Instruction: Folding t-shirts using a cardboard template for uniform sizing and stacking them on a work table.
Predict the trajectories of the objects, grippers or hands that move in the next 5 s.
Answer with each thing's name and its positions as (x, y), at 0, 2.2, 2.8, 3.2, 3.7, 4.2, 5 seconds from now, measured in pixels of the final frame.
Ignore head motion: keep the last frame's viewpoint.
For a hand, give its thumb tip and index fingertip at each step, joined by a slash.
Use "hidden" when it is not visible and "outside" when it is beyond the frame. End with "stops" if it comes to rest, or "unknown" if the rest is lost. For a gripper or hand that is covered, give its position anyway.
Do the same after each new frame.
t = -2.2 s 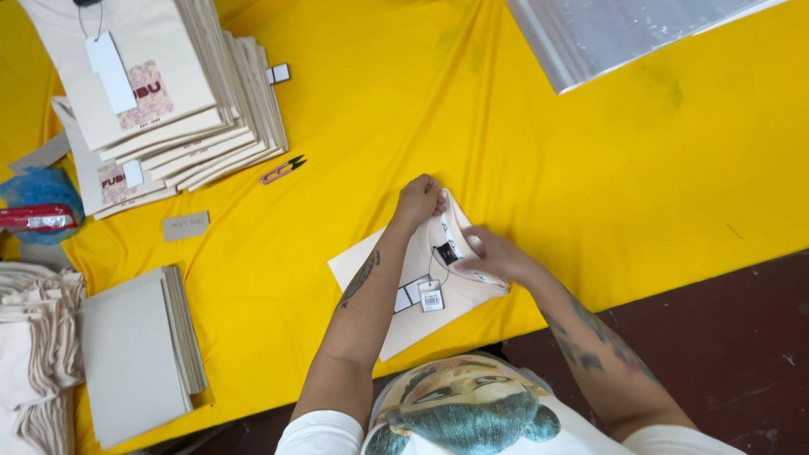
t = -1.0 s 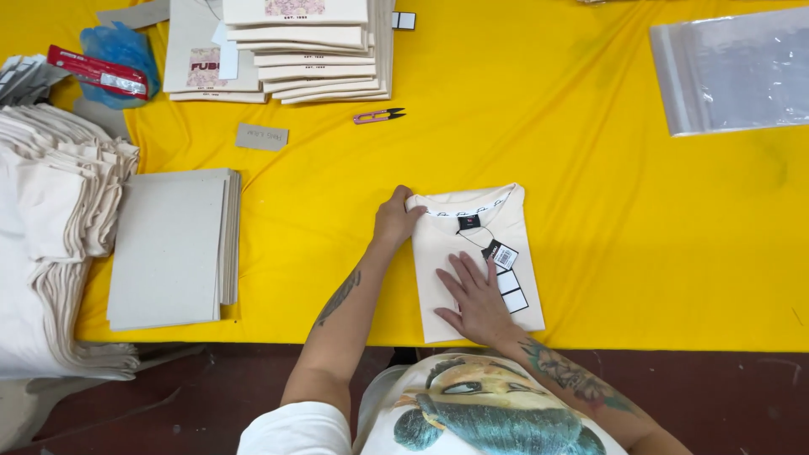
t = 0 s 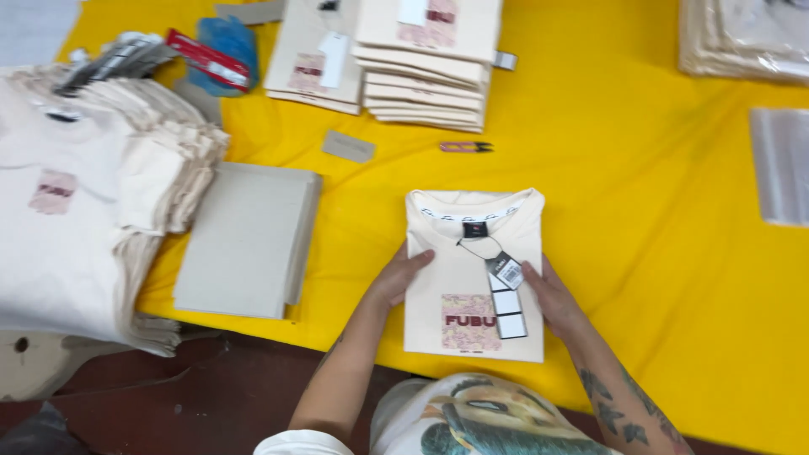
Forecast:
folded cream FUBU t-shirt: (474, 274) (327, 40) stops
left hand: (433, 252)/(423, 232) (122, 387)/(127, 372) outside outside outside unknown
right hand: (518, 259)/(528, 246) (369, 438)/outside (68, 298)/(76, 301) (26, 288)/(30, 292) outside outside (3, 321)/(19, 261)

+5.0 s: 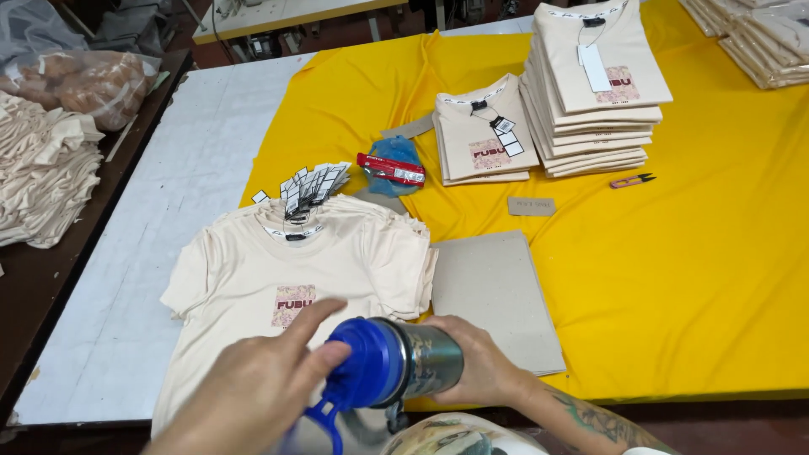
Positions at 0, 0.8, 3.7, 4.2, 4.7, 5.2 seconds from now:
teal metal water bottle: (423, 360) (379, 350) hidden (521, 298) (475, 291) (389, 347)
blue bottle cap: (360, 363) (350, 367) (372, 428) (375, 428) (374, 427) (324, 439)
left hand: (345, 341)/(336, 297) (371, 402)/(350, 295) (361, 433)/(388, 400) (365, 432)/(390, 399) (364, 434)/(389, 398) (300, 454)/(349, 391)

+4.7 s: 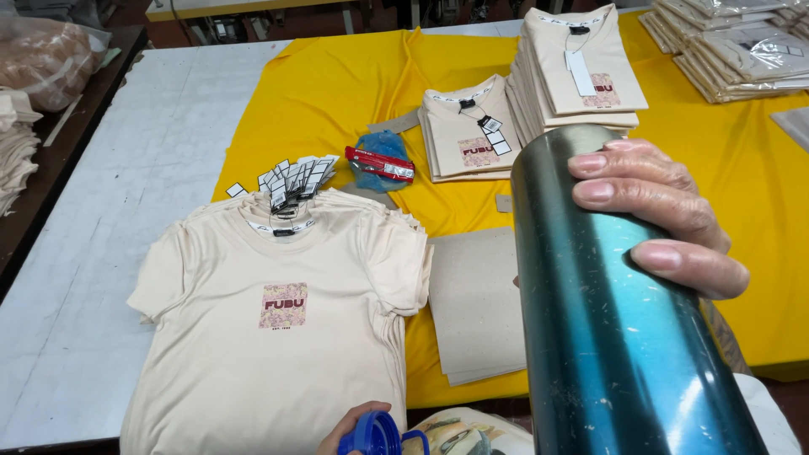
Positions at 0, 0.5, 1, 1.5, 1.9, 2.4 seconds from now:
teal metal water bottle: (613, 310) (524, 349) outside outside outside outside
blue bottle cap: (373, 437) outside outside outside outside outside
left hand: (365, 446)/(384, 406) outside/(357, 403) outside outside outside outside
right hand: (606, 293)/(646, 256) (506, 295)/(488, 290) outside/(329, 410) outside outside outside

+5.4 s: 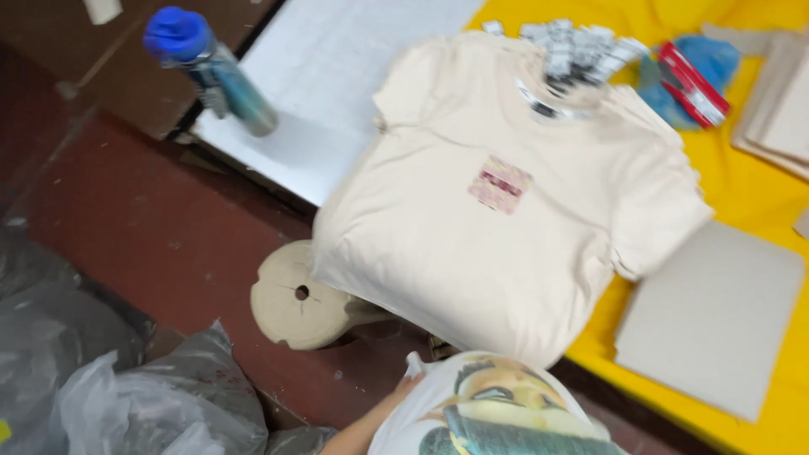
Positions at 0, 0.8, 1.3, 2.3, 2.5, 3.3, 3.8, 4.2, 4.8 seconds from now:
cream FUBU t-shirt: (480, 209) (483, 209) (510, 218) outside outside outside outside outside outside
left hand: (405, 410)/(415, 406) (489, 328)/(496, 328) (529, 316)/(540, 291) outside outside outside (802, 439)/(767, 407) outside outside
right hand: (512, 427)/(504, 427) (641, 254)/(659, 271) (667, 334)/(642, 281) outside outside outside outside outside outside

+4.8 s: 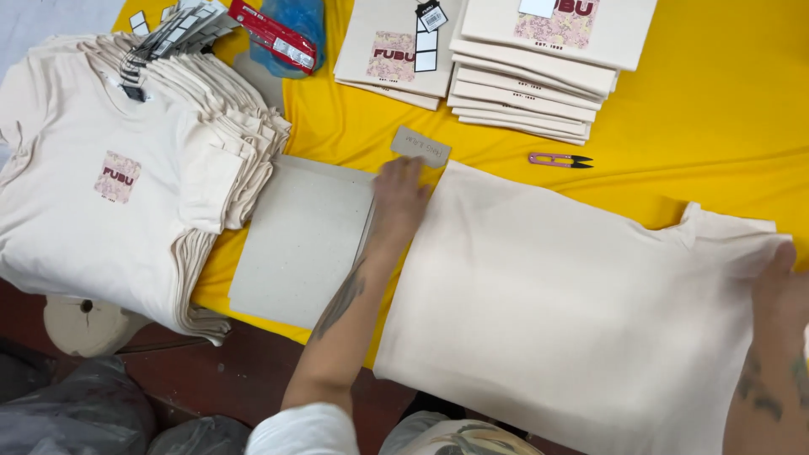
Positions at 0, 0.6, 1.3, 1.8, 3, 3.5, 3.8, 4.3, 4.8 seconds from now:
grey cardboard sheet: (303, 243) (314, 246) (471, 244) (614, 352) (614, 352) (614, 352) (598, 345) (726, 442) (723, 415)
pink thread snips: (560, 161) (560, 161) (560, 161) (560, 161) (729, 387) (655, 184) (604, 151) stops
left hand: (423, 190)/(416, 164) (352, 262)/(328, 246) (417, 273)/(424, 257) (547, 209)/(553, 198) (725, 378)/(736, 384) (659, 215)/(682, 184) (574, 282)/(571, 242) (712, 364)/(713, 356) (728, 344)/(735, 333)
right hand: (789, 252)/(791, 285) (685, 408)/(717, 389) (724, 453)/(732, 434) (730, 401)/(744, 400) (752, 399)/(745, 398) (688, 403)/(706, 389) (664, 394)/(696, 367) outside (676, 407)/(706, 379)

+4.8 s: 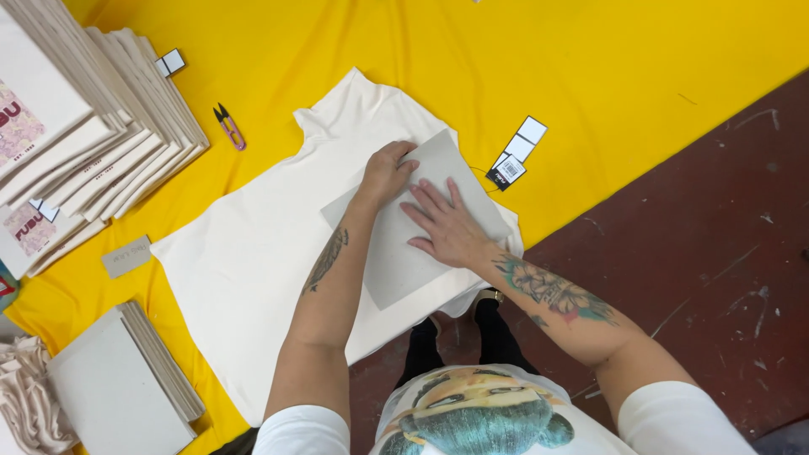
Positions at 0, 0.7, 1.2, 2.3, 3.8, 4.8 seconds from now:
cream FUBU t-shirt: (335, 246) (335, 246) (335, 246) (342, 228) (335, 281) (348, 274)
grey cardboard sheet: (411, 225) (415, 225) (420, 219) (418, 242) stops
left hand: (416, 162)/(416, 149) (416, 157)/(420, 153) (422, 153)/(425, 146) (356, 123)/(330, 101) (194, 341)/(179, 332) (201, 340)/(196, 341)
right hand: (405, 244)/(399, 208) (408, 228)/(406, 196) (407, 228)/(406, 193) (412, 227)/(407, 190) (443, 196)/(432, 182) (421, 203)/(436, 184)

